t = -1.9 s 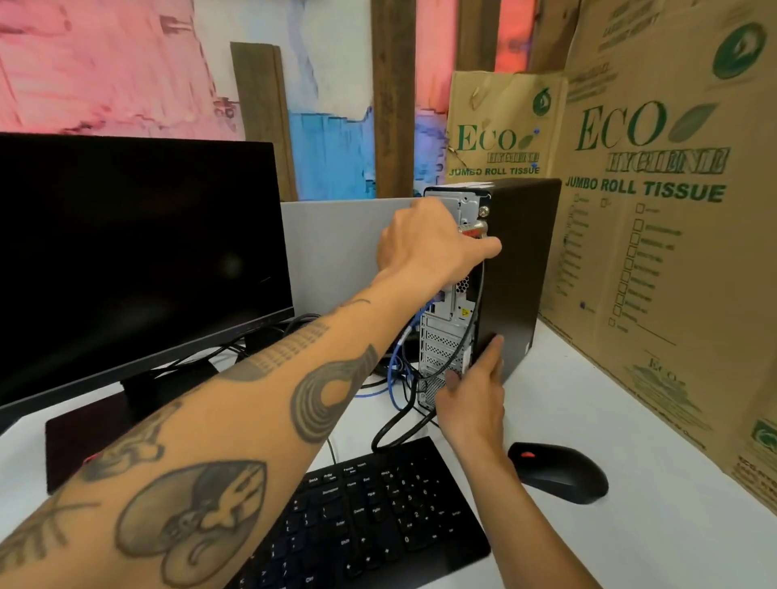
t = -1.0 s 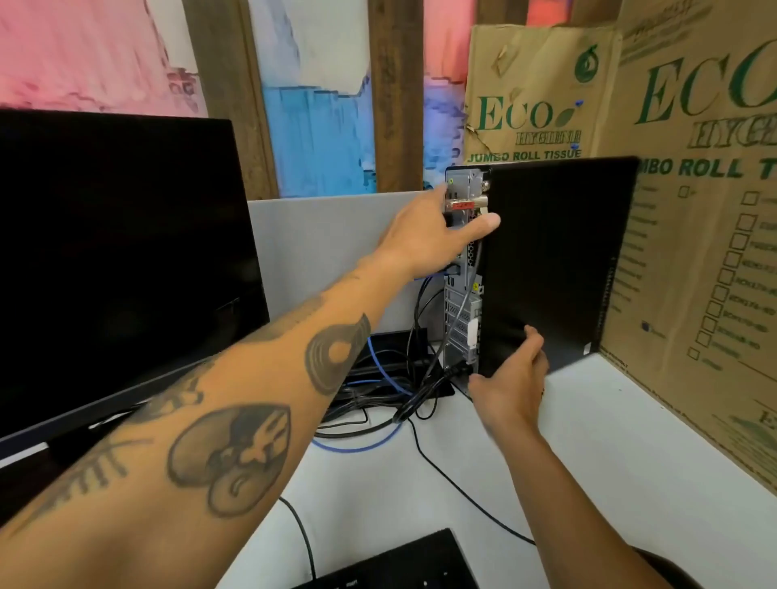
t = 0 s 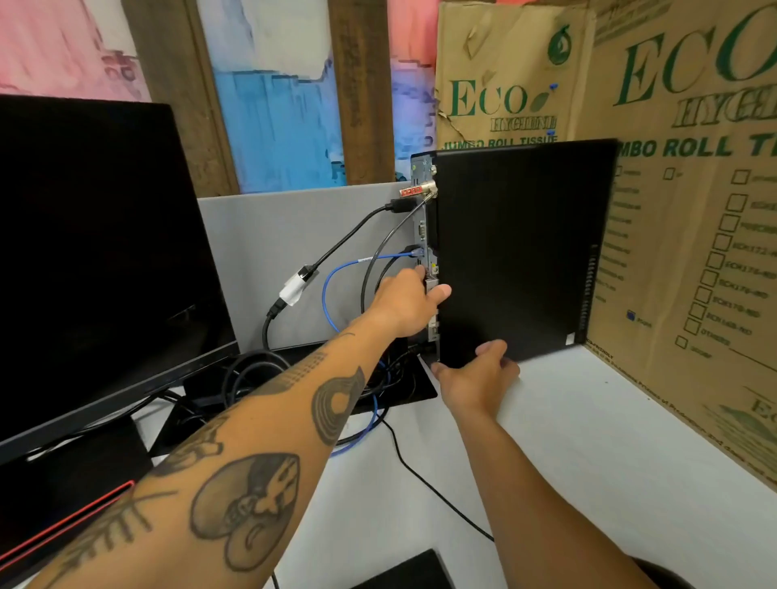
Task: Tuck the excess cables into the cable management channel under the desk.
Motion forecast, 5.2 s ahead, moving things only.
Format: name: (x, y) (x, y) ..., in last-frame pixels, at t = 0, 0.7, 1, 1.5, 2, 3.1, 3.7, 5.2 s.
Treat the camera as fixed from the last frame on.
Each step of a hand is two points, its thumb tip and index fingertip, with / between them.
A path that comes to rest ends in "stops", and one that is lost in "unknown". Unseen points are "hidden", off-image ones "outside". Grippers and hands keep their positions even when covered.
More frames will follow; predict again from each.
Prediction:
black desktop computer tower: (512, 249) (516, 256) (527, 256) stops
bundle of black and blue cables: (376, 391) (376, 391) (376, 391) (376, 391) (328, 396) (302, 385) (295, 386) (340, 370)
left hand: (447, 286)/(423, 273) (471, 306)/(435, 275) (458, 308)/(437, 274) (463, 307)/(433, 272) (290, 410)/(288, 388) (268, 421)/(264, 385) (268, 420)/(247, 389) (289, 435)/(303, 435)
right hand: (434, 366)/(474, 353) (462, 359)/(499, 341) (436, 355)/(505, 318) (432, 365)/(502, 319) (351, 436)/(351, 410) (311, 409)/(318, 408) (286, 415)/(308, 417) (295, 421)/(299, 419)

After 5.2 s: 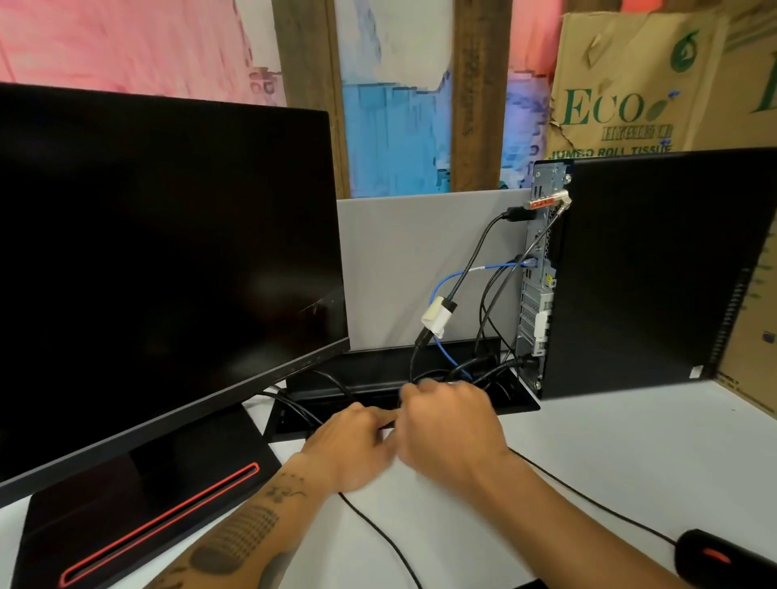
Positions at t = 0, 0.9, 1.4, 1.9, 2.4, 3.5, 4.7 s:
bundle of black and blue cables: (437, 374) (451, 382) (469, 381) (477, 382) (475, 381) (469, 377) (454, 379)
left hand: (395, 435)/(404, 436) (359, 407)/(343, 372) (368, 413)/(350, 438) (376, 411)/(366, 409) (406, 413)/(417, 386) (420, 408)/(417, 428) (420, 403)/(416, 431)
right hand: (412, 420)/(414, 418) (395, 409)/(414, 410) (404, 411)/(412, 403) (404, 409)/(416, 416) (424, 407)/(417, 398) (474, 394)/(486, 393) (457, 392)/(464, 367)

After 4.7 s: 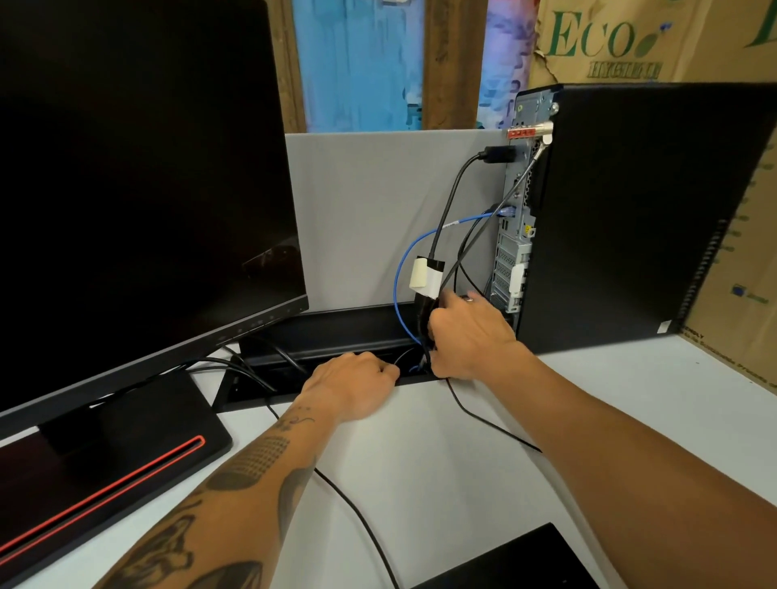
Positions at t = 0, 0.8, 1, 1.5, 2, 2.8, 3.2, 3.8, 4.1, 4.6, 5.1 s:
bundle of black and blue cables: (425, 340) (425, 338) (424, 338) (434, 344) (434, 337) (432, 342) (448, 337) (439, 340) (436, 332) (429, 321) (456, 313)
left hand: (389, 365)/(384, 394) (390, 365)/(399, 364) (389, 362)/(401, 347) (389, 368)/(396, 379) (437, 365)/(449, 336) (439, 361)/(413, 349) (441, 362)/(432, 385) (440, 366)/(416, 373) (454, 357)/(430, 369) (430, 342)/(424, 333) (444, 334)/(464, 316)
right hand: (428, 352)/(436, 326) (436, 347)/(436, 331) (441, 351)/(447, 353) (464, 384)/(448, 366) (430, 366)/(423, 362) (459, 364)/(470, 391) (467, 357)/(475, 379) (467, 356)/(475, 376) (467, 363)/(465, 361) (451, 357)/(466, 342) (462, 358)/(464, 341)

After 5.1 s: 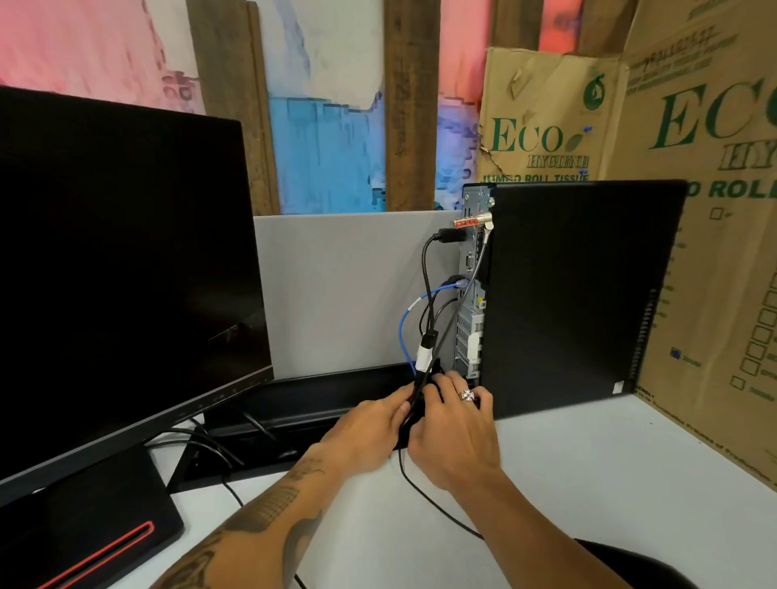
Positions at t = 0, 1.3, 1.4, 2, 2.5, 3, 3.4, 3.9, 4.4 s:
bundle of black and blue cables: (419, 379) (414, 351) (416, 355) (403, 397) (397, 404) (387, 405) (390, 394) (383, 389) (396, 394)
left hand: (407, 401)/(427, 382) (442, 295)/(436, 286) (445, 294)/(440, 288) (334, 413)/(334, 422) (329, 442)/(329, 465) (335, 436)/(320, 471) (373, 404)/(373, 405) (378, 400)/(377, 412) (366, 428)/(398, 429)
right hand: (425, 425)/(428, 407) (425, 431)/(430, 401) (422, 436)/(430, 402) (430, 430)/(434, 442) (411, 428)/(419, 459) (399, 421)/(393, 404) (435, 384)/(424, 373) (422, 387)/(420, 373) (408, 434)/(396, 428)

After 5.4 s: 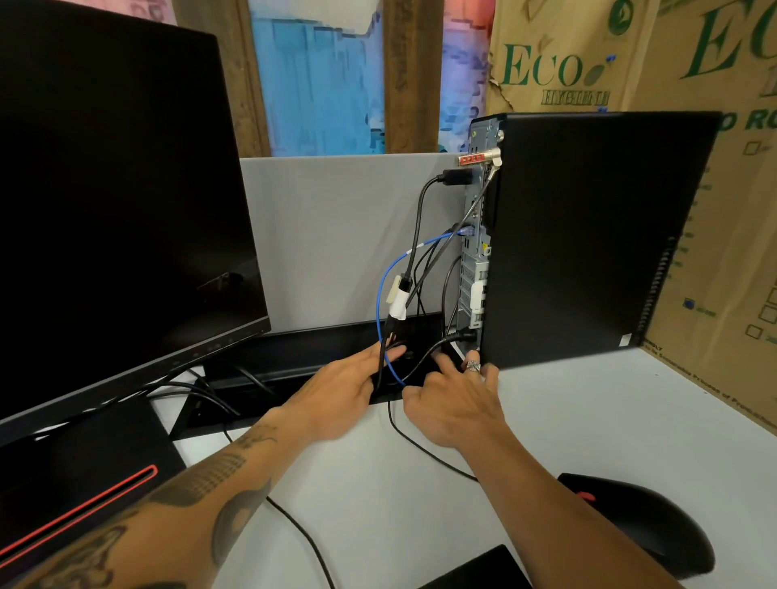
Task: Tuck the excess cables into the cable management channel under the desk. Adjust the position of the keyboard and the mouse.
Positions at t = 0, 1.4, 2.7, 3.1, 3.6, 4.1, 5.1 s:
black keyboard: (483, 572) (483, 572) (483, 572) (483, 572) (483, 572) (483, 572) outside
left hand: (362, 378)/(402, 343) (373, 387)/(374, 400) (358, 394)/(384, 386) (360, 399)/(397, 395) (372, 390)/(389, 395) (370, 393)/(370, 402) outside
right hand: (417, 384)/(427, 394) (402, 384)/(419, 404) (393, 380)/(406, 389) (393, 383)/(422, 406) (381, 384)/(413, 405) (384, 391)/(420, 409) outside

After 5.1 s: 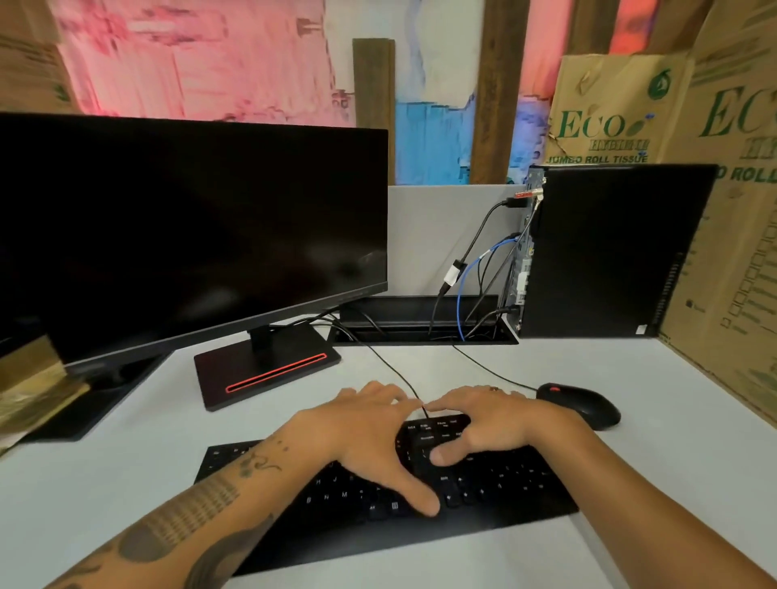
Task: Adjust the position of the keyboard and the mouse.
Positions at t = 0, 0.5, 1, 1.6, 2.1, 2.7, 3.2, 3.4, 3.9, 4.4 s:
black keyboard: (376, 498) (320, 468) (288, 428) (307, 409) (328, 397) stops
black mouse with red wheel: (580, 406) (580, 406) (580, 406) (580, 406) (580, 406) (580, 406) (572, 404) (502, 372) (453, 352) (451, 353)
left hand: (429, 516)/(427, 414) (402, 502)/(380, 397) (362, 442)/(336, 361) (339, 323)/(332, 328) (384, 332)/(368, 347) (384, 335)/(371, 345) (433, 342)/(421, 345) (431, 338)/(435, 342) (424, 345)/(436, 335) (414, 335)/(422, 327)
right hand: (437, 470)/(418, 417) (460, 484)/(417, 401) (398, 428)/(387, 377) (395, 374)/(397, 355) (395, 347)/(395, 343) (420, 341)/(416, 340) (561, 412)/(527, 373) (487, 374)/(487, 349) (438, 355)/(441, 345) (440, 361)/(440, 344)

